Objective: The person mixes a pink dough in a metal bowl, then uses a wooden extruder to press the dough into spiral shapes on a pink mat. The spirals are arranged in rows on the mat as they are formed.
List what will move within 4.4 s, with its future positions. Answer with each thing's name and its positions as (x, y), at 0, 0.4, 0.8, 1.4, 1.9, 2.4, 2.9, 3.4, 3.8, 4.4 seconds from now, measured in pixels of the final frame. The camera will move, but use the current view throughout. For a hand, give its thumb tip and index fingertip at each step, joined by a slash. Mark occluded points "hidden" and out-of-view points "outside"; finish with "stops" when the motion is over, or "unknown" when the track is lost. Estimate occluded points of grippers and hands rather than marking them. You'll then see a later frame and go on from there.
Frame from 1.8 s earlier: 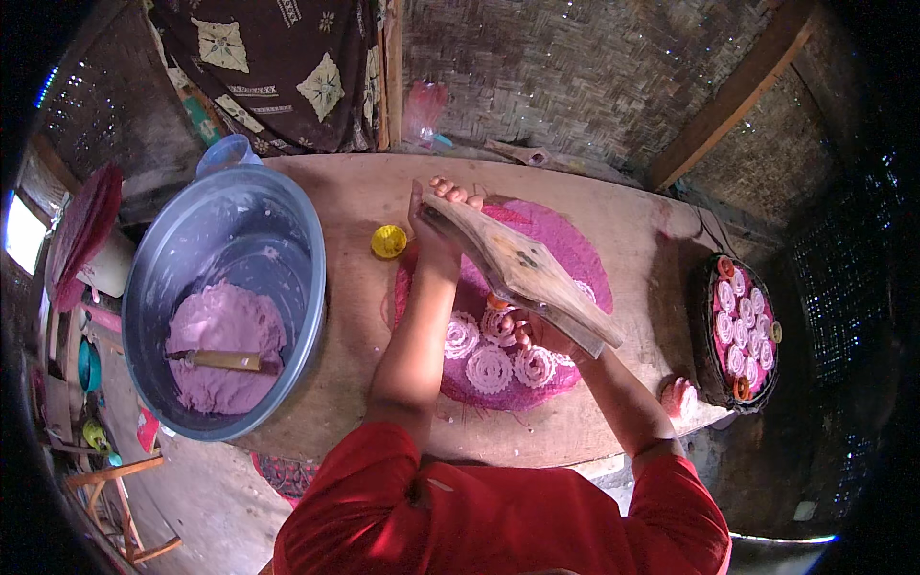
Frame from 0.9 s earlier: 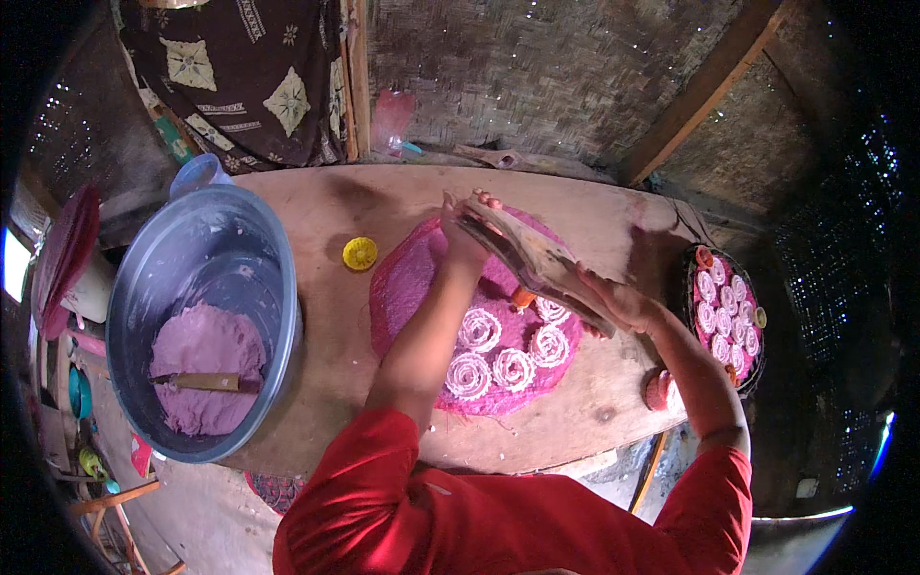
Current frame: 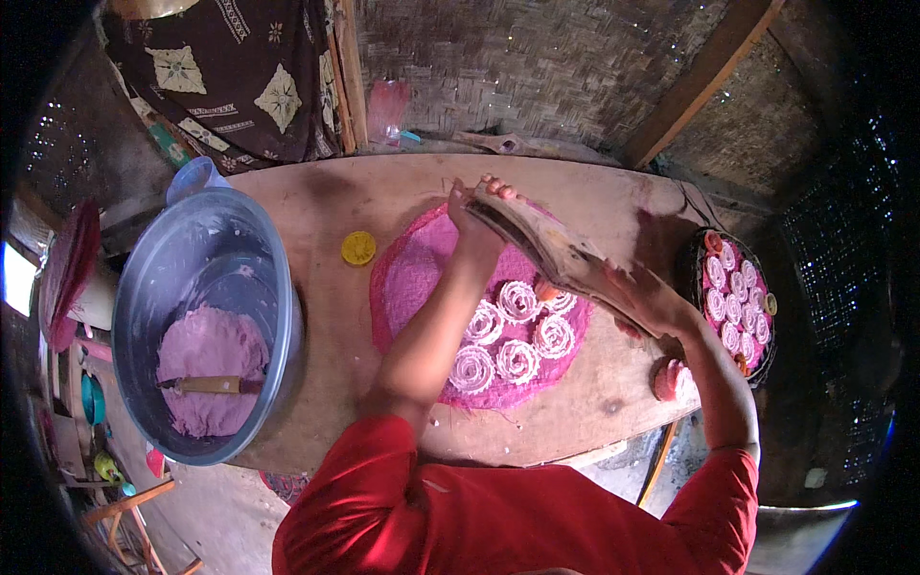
wooden extruder plunger half: (561, 256) (541, 258) (553, 258) (528, 258) (522, 290) (425, 479) (298, 331) (73, 386) (172, 444) (194, 445)
wooden extruder barrel half with copper nozzle: (546, 276) (525, 282) (536, 284) (512, 289) (488, 329) (456, 470) (138, 389) hidden (69, 330) (96, 326)
left hand: (447, 175)/(478, 178) (440, 181)/(462, 188) (430, 176)/(453, 185) (402, 151)/(405, 166) (442, 344)/(473, 285) (454, 486)/(469, 448) (174, 400)/(173, 386) unknown
right hand: (602, 264)/(600, 309) (587, 275)/(592, 322) (581, 269)/(541, 284) (529, 297)/(526, 272) (600, 357)/(575, 320) (472, 476)/(414, 382) (230, 94)/(264, 19) (136, 290)/(146, 279) (93, 377)/(68, 346) (111, 367)/(94, 336)

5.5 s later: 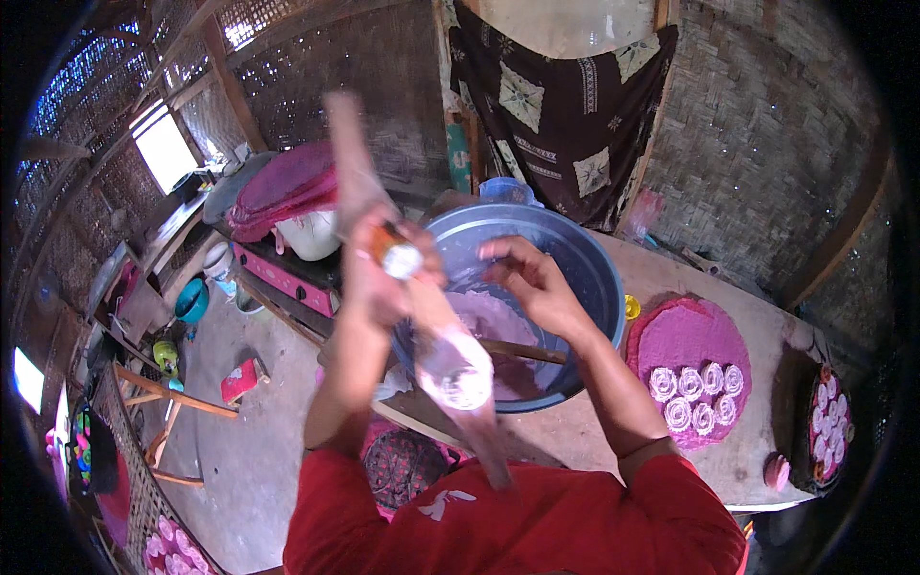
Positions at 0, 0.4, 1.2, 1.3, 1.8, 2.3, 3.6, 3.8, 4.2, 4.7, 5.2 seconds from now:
wooden extruder plunger half: (451, 365) (337, 313) (300, 295) (302, 291) (312, 273) (301, 303) (324, 317) (303, 313) (304, 303) (408, 312) (740, 391)
wooden extruder barrel half with copper nozzle: (371, 223) (329, 241) (387, 295) (390, 289) (446, 276) (399, 242) (431, 243) (381, 227) (379, 224) (200, 240) (600, 382)
wooden-handled knife: (515, 349) (470, 336) (524, 368) (512, 365) (534, 270) (517, 249) (464, 210) (465, 256) (435, 295) (517, 359) (517, 359)
left hand: (377, 205)/(407, 225) (355, 249)/(341, 237) (400, 289)/(380, 278) (403, 283)/(384, 272) (445, 272)/(440, 256) (421, 248)/(410, 226) (441, 243)/(427, 231) (410, 221)/(392, 214) (392, 225)/(380, 211) (259, 253)/(265, 238) (633, 375)/(643, 360)
right hand: (491, 288)/(488, 252) (512, 355)/(501, 330) (542, 382)/(531, 363) (567, 366)/(546, 353) (599, 285)/(576, 261) (606, 297)/(575, 259) (516, 302)/(504, 252) (527, 314)/(514, 279) (506, 350)/(486, 317) (527, 333)/(487, 311) (758, 397)/(718, 374)

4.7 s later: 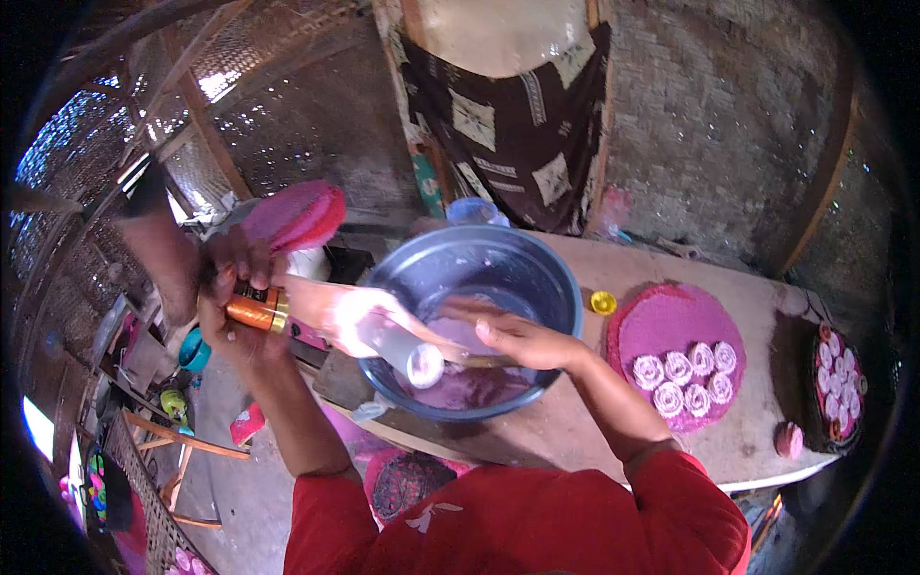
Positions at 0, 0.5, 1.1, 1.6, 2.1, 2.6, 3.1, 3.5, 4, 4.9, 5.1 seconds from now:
wooden extruder plunger half: (365, 321) (712, 360) (728, 424) (763, 357) (698, 278) (667, 278) (667, 280) (659, 282) (651, 306) (691, 295) (693, 292)
wooden extruder barrel half with copper nozzle: (194, 273) (559, 371) (665, 397) (738, 363) (676, 306) (661, 302) (661, 304) (655, 308) (651, 332) (680, 315) (683, 313)
left hand: (241, 281)/(245, 269) (593, 360)/(602, 345) (707, 460)/(714, 436) (745, 395)/(755, 341) (617, 222)/(641, 218) (571, 243)/(595, 235) (576, 234)/(598, 229) (576, 235)/(595, 234) (568, 256)/(585, 256) (609, 252)/(627, 254) (609, 248)/(627, 249)
right hand: (481, 333)/(449, 319) (731, 363)/(687, 349) (735, 460)/(745, 388) (796, 375)/(734, 433) (731, 276)/(695, 316) (699, 272)/(681, 297) (701, 279)/(686, 313) (692, 289)/(681, 321) (669, 316)/(645, 333) (717, 289)/(708, 309) (720, 289)/(709, 307)

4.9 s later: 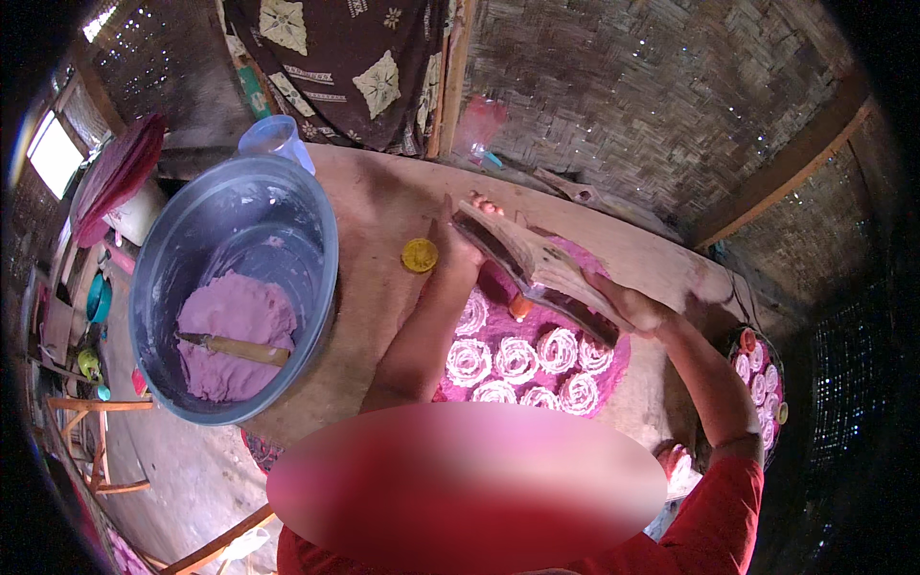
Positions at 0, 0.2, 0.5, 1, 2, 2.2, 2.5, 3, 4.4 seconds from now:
wooden extruder plunger half: (552, 264) (556, 260) (564, 262) (560, 258) (533, 262) (544, 259) (585, 270) (597, 268) (623, 243)
wooden extruder barrel half with copper nozzle: (529, 290) (533, 287) (543, 290) (544, 285) (535, 304) (533, 291) (568, 290) (579, 290) (605, 266)
left hand: (438, 183)/(467, 188) (438, 178)/(466, 181) (443, 168)/(467, 173) (445, 172)/(467, 178) (417, 156)/(430, 173) (434, 144)/(450, 164) (486, 184)/(514, 194) (494, 175)/(515, 184) (520, 153)/(526, 163)
right hand: (590, 269)/(576, 289) (597, 269)/(580, 286) (605, 268)/(588, 300) (603, 272)/(597, 315) (510, 304)/(514, 277) (577, 273)/(550, 285) (614, 276)/(604, 290) (631, 271)/(633, 325) (618, 273)/(595, 276)

